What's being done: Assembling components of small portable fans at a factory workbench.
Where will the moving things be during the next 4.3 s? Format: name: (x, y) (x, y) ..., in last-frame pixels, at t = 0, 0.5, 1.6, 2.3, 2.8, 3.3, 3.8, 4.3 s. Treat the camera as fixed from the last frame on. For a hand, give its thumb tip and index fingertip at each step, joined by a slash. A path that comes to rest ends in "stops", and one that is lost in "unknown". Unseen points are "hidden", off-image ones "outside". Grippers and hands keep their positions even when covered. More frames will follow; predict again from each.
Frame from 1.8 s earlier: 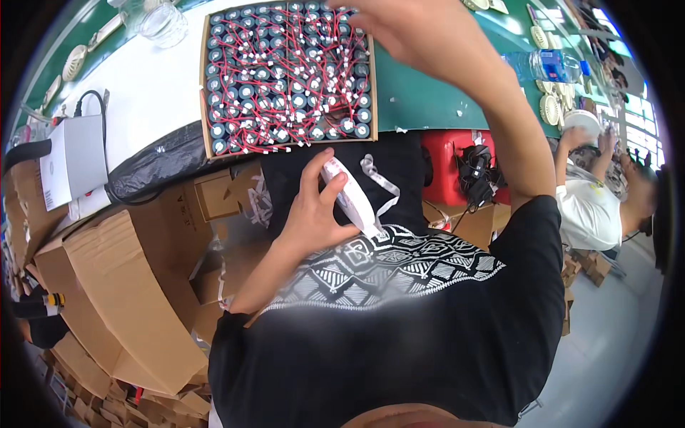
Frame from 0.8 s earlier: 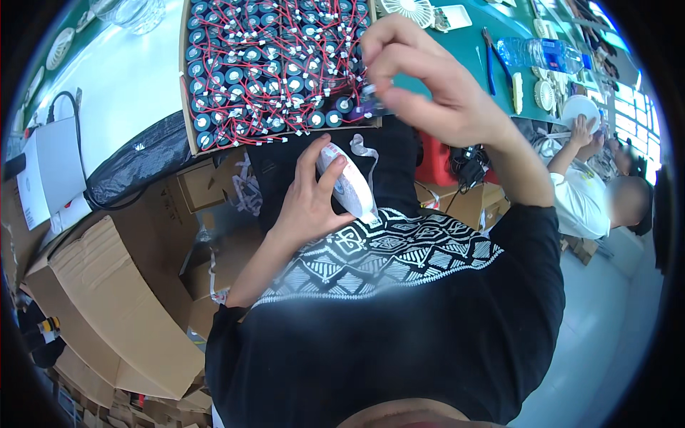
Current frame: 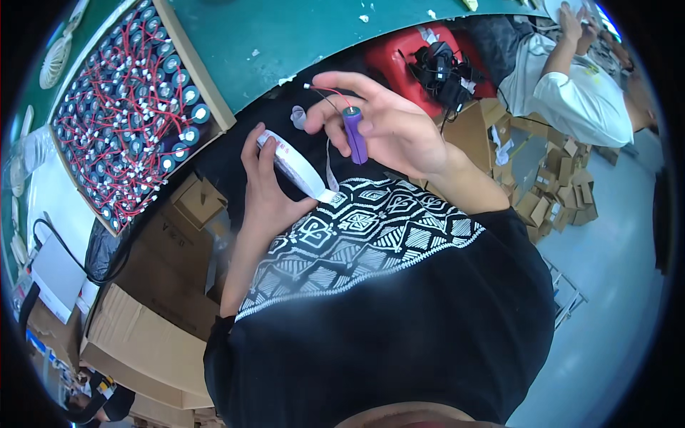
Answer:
white roll of double-sided foam tape: (292, 165) (284, 159) (282, 155) (274, 155) (274, 157) (279, 158) (270, 154) (277, 153)
purple battery with wire lead: (355, 135) (352, 158) (340, 133) (347, 136) (343, 143) (340, 149) (329, 145) (322, 153)
left hand: (319, 192)/(270, 131) (310, 183)/(262, 121) (310, 182)/(260, 118) (286, 183)/(267, 125) (278, 185)/(290, 140) (278, 185)/(303, 150) (268, 179)/(288, 144) (285, 187)/(272, 122)
right hand: (356, 131)/(314, 77) (346, 172)/(325, 130) (348, 139)/(328, 106) (339, 142)/(330, 124) (335, 150)/(326, 134) (334, 156)/(329, 142) (322, 156)/(319, 147) (320, 163)/(311, 150)

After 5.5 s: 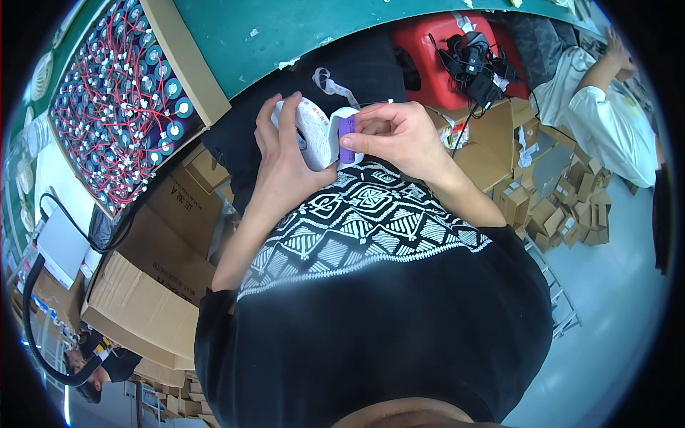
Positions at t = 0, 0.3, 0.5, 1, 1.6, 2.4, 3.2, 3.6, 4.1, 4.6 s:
white roll of double-sided foam tape: (305, 133) (306, 134) (308, 134) (301, 135) (300, 134) (304, 137) (319, 144) (306, 132) (323, 137) (344, 31)
purple battery with wire lead: (347, 139) (344, 140) (346, 135) (346, 137) (351, 147) (354, 155) (361, 167) (385, 116) (408, 54) hidden
left hand: (329, 164)/(296, 96) (329, 163)/(291, 95) (330, 164)/(289, 94) (324, 160)/(291, 98) (314, 160)/(300, 103) (319, 163)/(308, 108) (327, 169)/(320, 120) (321, 162)/(314, 108) (332, 173)/(329, 109) (362, 84)/outside
right hand: (345, 143)/(342, 128) (343, 143)/(342, 127) (343, 139)/(342, 124) (346, 144)/(347, 124) (348, 158)/(347, 142) (342, 166)/(343, 157) (346, 162)/(349, 153) (368, 116)/(377, 106) (393, 72)/(405, 45) unknown

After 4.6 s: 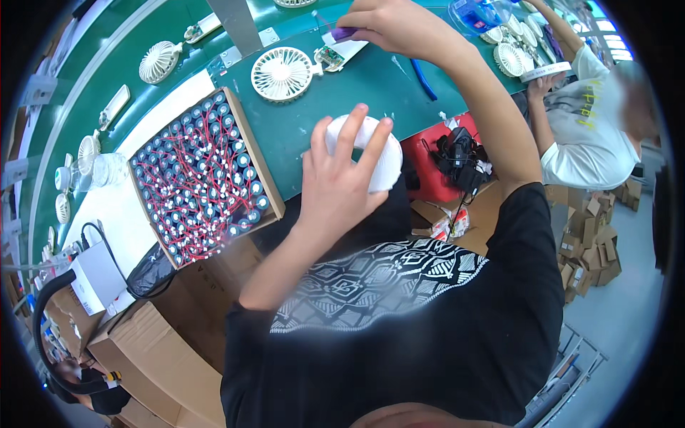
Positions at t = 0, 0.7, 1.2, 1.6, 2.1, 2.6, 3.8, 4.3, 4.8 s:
purple battery with wire lead: (345, 32) (348, 50) (349, 51) (354, 47) (346, 52) (353, 55) hidden hidden hidden
white portable fan with open handle: (306, 66) (306, 66) (306, 66) (306, 66) (309, 76) (313, 74) (322, 48) outside hidden
right hand: (362, 35)/(351, 26) (368, 47)/(351, 41) (363, 50)/(347, 46) (378, 31)/(357, 12) (352, 52)/(341, 42) (354, 69)/(335, 48) (329, 74)/(335, 45) outside outside

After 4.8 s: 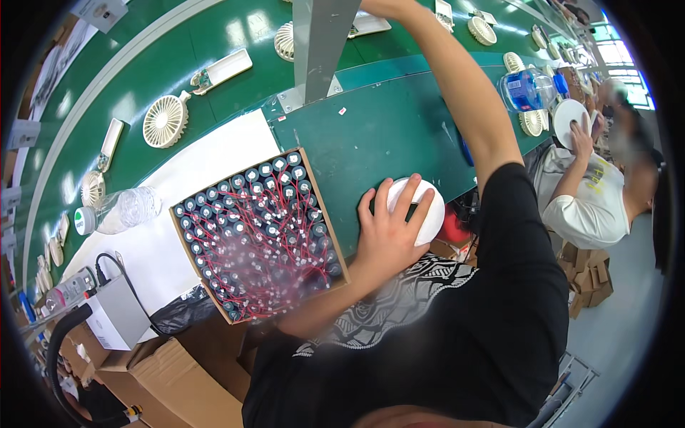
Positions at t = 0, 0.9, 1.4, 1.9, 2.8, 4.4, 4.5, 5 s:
white roll of double-sided foam tape: (413, 211) (410, 283) (370, 280) (362, 278) (354, 280) (365, 284) (364, 275) (360, 263)
white portable fan with open handle: (291, 39) (390, 143) hidden hidden (389, 127) stops
left hand: (420, 238)/(430, 194) (412, 306)/(418, 253) (390, 300)/(347, 245) (380, 296)/(334, 245) (375, 294)/(329, 245) (374, 301)/(357, 251) (372, 296)/(346, 241) (370, 282)/(351, 231)
right hand: outside (398, 133)/(401, 119) (387, 313)/(396, 297) (383, 301)/(388, 294) (381, 301)/(382, 294) (327, 290)/(312, 281) (359, 272)/(338, 264) (411, 269)/(399, 267)

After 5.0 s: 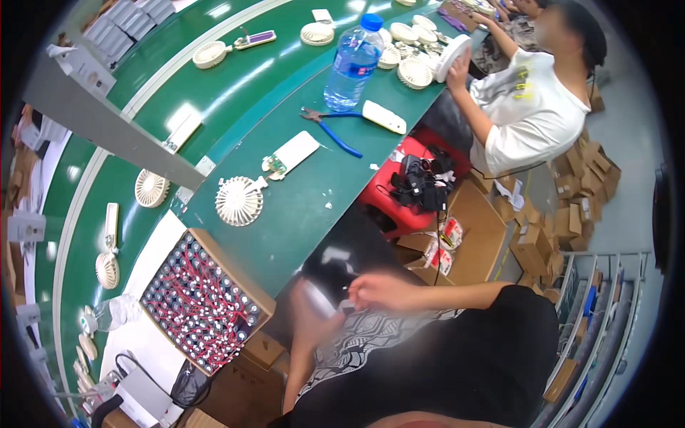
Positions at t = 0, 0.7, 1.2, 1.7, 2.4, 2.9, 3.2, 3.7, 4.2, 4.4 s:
white roll of double-sided foam tape: (319, 301) (322, 294) (355, 294) (352, 294) (334, 300) (334, 296) stops
purple battery with wire lead: hidden hidden hidden hidden hidden hidden (358, 251) (353, 263) (350, 266) (351, 268)
left hand: (338, 313)/(297, 277) (347, 310)/(303, 270) (356, 322)/(356, 267) (361, 322)/(348, 263) (350, 322)/(319, 270) (348, 319)/(321, 268) (357, 322)/(325, 266) (357, 319)/(322, 265) stops
right hand: (358, 286)/(348, 289) (344, 283)/(339, 280) (347, 267)/(340, 262) (337, 264)/(329, 261) (348, 257)/(339, 258) (351, 247)/(339, 243) (358, 262)/(342, 241) (352, 278)/(336, 249) (348, 276)/(331, 247) (346, 274)/(330, 255)

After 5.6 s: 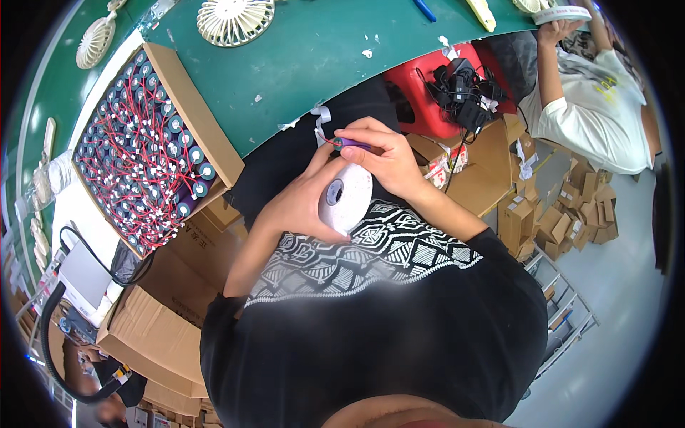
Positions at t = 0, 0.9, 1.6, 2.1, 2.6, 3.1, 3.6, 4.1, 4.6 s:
white roll of double-sided foam tape: (345, 198) (311, 168) (321, 174) (320, 173) (326, 183) (331, 220) (328, 223) (321, 226) (321, 228)
purple battery with wire lead: (355, 144) (371, 157) (369, 162) (372, 162) (371, 156) (372, 187) (378, 180) (359, 170) (360, 203)
left hand: (341, 240)/(350, 154) (334, 191)/(282, 130) (337, 202)/(302, 134) (338, 202)/(305, 135) (330, 215)/(319, 138) (315, 261)/(356, 188) (323, 255)/(364, 194) (359, 182)/(359, 168) (358, 193)/(350, 191)
right hand: (346, 148)/(335, 128) (371, 148)/(351, 142) (373, 147)/(351, 132) (373, 150)/(354, 141) (373, 140)/(360, 143) (371, 160)/(369, 166) (380, 177)/(371, 165) (363, 165)/(365, 162) (361, 181)/(361, 165)

